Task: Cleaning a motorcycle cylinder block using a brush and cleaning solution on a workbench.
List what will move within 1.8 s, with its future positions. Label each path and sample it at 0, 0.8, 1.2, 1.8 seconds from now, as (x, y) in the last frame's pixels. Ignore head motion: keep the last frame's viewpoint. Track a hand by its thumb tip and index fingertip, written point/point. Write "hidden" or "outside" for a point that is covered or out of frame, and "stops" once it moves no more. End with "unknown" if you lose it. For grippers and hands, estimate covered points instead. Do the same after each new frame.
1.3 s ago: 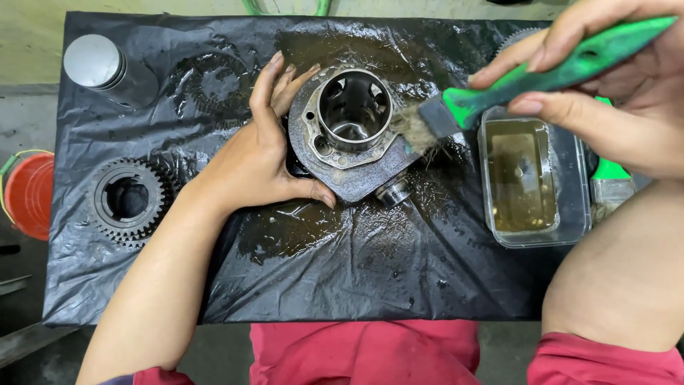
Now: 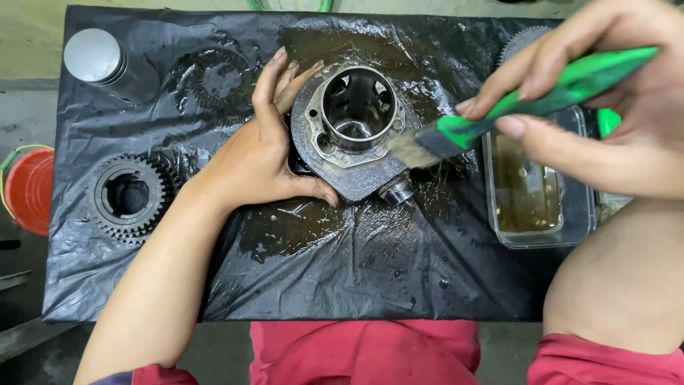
green-handled paintbrush: (518, 104) (458, 125) (519, 109) (540, 67)
right hand: (497, 120)/(532, 86) (462, 148)/(475, 107) (515, 127)/(552, 74) (519, 82)/(580, 29)

